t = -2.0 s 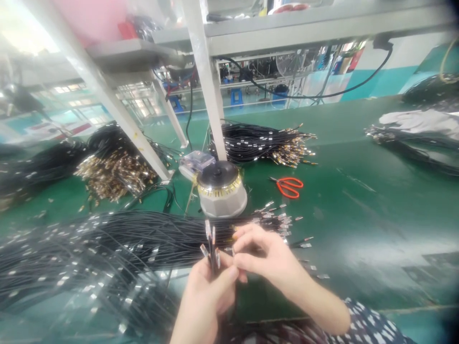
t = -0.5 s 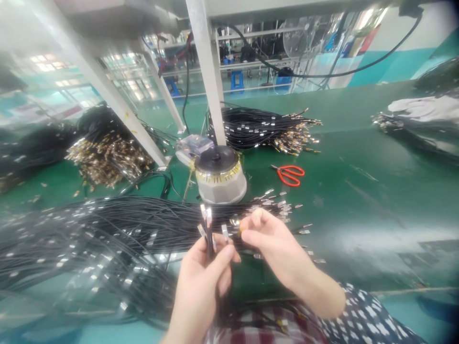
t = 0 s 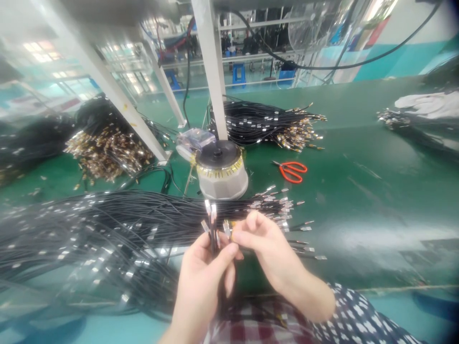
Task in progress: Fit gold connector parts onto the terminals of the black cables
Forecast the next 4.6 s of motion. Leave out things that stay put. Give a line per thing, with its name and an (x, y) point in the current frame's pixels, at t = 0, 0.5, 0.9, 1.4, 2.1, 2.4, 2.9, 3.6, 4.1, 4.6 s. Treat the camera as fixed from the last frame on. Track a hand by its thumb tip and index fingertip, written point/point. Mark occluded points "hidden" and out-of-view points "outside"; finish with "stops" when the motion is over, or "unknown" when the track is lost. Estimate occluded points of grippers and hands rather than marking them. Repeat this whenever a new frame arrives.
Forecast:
left hand: (239, 241)/(231, 245) (240, 242)/(232, 245) (241, 242)/(234, 247) (232, 233)/(233, 250) (236, 239)/(233, 244) (239, 241)/(239, 244) (236, 239)/(228, 245) (242, 242)/(235, 247) (243, 244)/(236, 249) (241, 243)/(238, 253)
right hand: (233, 236)/(256, 236) (233, 235)/(255, 234) (234, 235)/(254, 235) (232, 236)/(254, 239) (234, 231)/(254, 230) (234, 234)/(249, 228) (240, 228)/(256, 233) (246, 235)/(250, 244) (241, 238)/(247, 249) (240, 238)/(247, 248)

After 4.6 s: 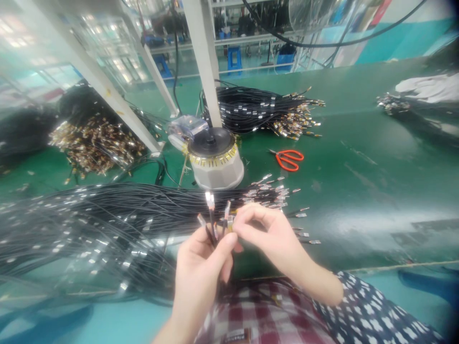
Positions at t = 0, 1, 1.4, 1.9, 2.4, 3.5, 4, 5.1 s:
left hand: (235, 231)/(232, 240) (233, 229)/(222, 232) (228, 228)/(220, 231) (232, 229)/(219, 233) (235, 229)/(221, 235) (235, 231)/(222, 235) (234, 230)/(221, 234) (231, 227)/(228, 227)
right hand: (233, 226)/(240, 235) (239, 216)/(228, 221) (230, 223)/(233, 232) (232, 226)/(234, 232) (233, 224)/(236, 230) stops

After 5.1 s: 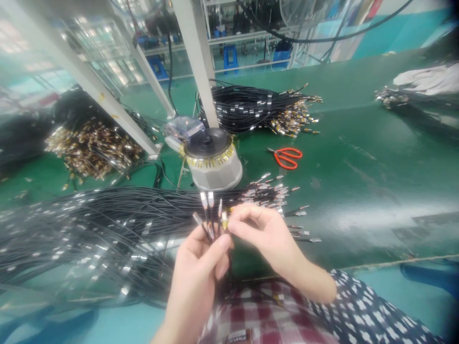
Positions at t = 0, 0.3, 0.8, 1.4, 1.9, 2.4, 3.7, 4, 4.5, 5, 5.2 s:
bunch of black cables with silver terminals: (213, 232) (214, 232) (218, 230) (224, 235) (224, 227) (225, 231) (212, 237) (214, 238) (214, 238) (209, 232) (213, 230)
small gold tape piece: (225, 225) (226, 224) (228, 225) (232, 231) (237, 228) hidden hidden hidden hidden hidden hidden
left hand: (229, 229)/(227, 229) (231, 230)/(228, 226) (239, 231)/(233, 223) (242, 241)/(241, 250) (239, 229)/(241, 234) (240, 230)/(238, 231) (237, 233)/(227, 218) (238, 236)/(231, 219) (236, 235)/(232, 224) (226, 224)/(230, 226) (235, 229)/(226, 225)
right hand: (228, 225)/(233, 231) (230, 223)/(232, 231) (232, 224)/(234, 230) (231, 234)/(238, 238) (237, 224)/(242, 232) (245, 216)/(246, 223) (234, 227)/(249, 220) (234, 226)/(249, 220) stops

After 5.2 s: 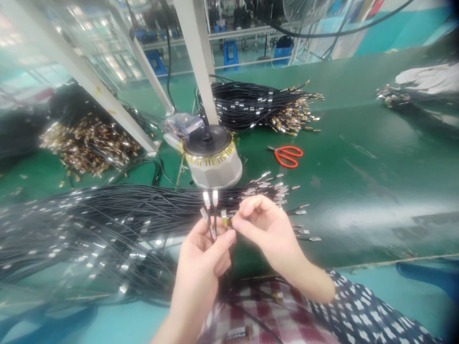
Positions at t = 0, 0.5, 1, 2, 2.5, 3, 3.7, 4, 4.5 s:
bunch of black cables with silver terminals: (212, 229) (215, 229) (220, 230) (197, 237) (202, 232) (201, 228) (200, 228) (201, 229) (197, 231)
small gold tape piece: (226, 222) (230, 224) (235, 230) hidden hidden hidden hidden hidden hidden
small gold tape piece: hidden hidden hidden hidden hidden hidden (232, 126) (236, 126) (237, 140)
left hand: (235, 228)/(226, 224) (235, 228)/(233, 234) (242, 237)/(238, 247) (218, 223)/(218, 230) (233, 228)/(227, 233) (229, 228)/(224, 235) (228, 228)/(226, 234) (229, 229)/(227, 234) (226, 228)/(223, 231)
right hand: (234, 222)/(248, 219) (231, 223)/(247, 215) (233, 235)/(244, 215) (236, 219)/(237, 226) (239, 177)/(238, 181) (231, 123)/(231, 138) (231, 134)/(235, 126) (239, 128)/(242, 124) (237, 151)/(242, 142)

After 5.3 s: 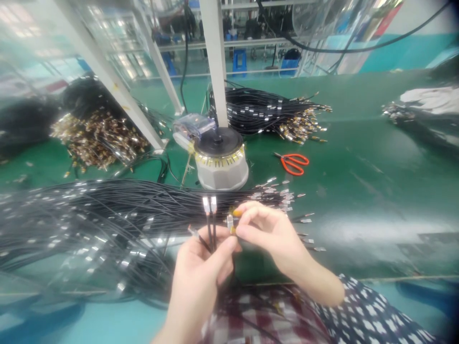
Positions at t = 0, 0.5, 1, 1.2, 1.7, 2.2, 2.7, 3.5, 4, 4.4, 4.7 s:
bunch of black cables with silver terminals: (212, 239) (213, 240) (211, 234) (215, 233) (219, 229) (221, 234) (233, 234) (216, 238) (215, 240) (217, 242) (216, 237)
small gold tape piece: (237, 213) (236, 213) (239, 213) (239, 212) (233, 212) (234, 217) (241, 197) (238, 225) (235, 228) stops
left hand: (239, 234)/(232, 237) (240, 236)/(232, 240) (233, 225)/(233, 239) (241, 233)/(228, 236) (239, 229)/(235, 235) (245, 235)/(237, 242) (237, 220)/(249, 233) (240, 231)/(231, 220) (239, 233)/(231, 221) (240, 233)/(229, 221) (234, 224)/(230, 221)
right hand: (235, 231)/(240, 231) (233, 229)/(239, 232) (238, 225)/(242, 232) (237, 226)/(240, 231) (235, 222)/(238, 230) (236, 232)/(238, 233) (240, 207)/(243, 215) (240, 227)/(255, 216) (238, 228)/(254, 220) stops

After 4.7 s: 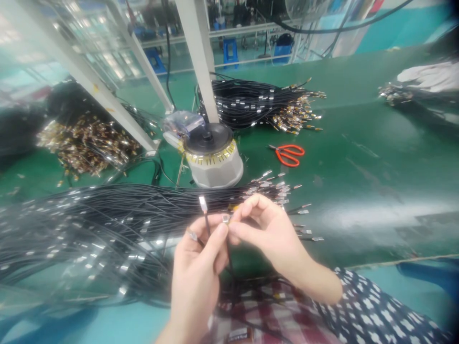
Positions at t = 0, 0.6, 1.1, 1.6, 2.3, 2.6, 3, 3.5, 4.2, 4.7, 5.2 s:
bunch of black cables with silver terminals: (209, 237) (211, 237) (215, 236) (214, 238) (223, 237) (227, 234) (216, 243) (216, 248) stops
small gold tape piece: (236, 207) (238, 208) (236, 207) (235, 212) (231, 205) (229, 202) (226, 198) (237, 227) (234, 229) stops
left hand: (227, 222)/(224, 219) (233, 231)/(225, 238) (232, 227)/(229, 241) (237, 233)/(227, 243) (242, 237)/(242, 255) (236, 224)/(249, 230) (238, 231)/(236, 231) (237, 233)/(235, 219) stops
right hand: (229, 225)/(246, 220) (232, 222)/(248, 215) (231, 222)/(246, 216) (231, 229)/(243, 215) (234, 213)/(236, 205) (233, 203)/(233, 207) (232, 219)/(236, 223) (241, 229)/(248, 216) (236, 228)/(246, 220) stops

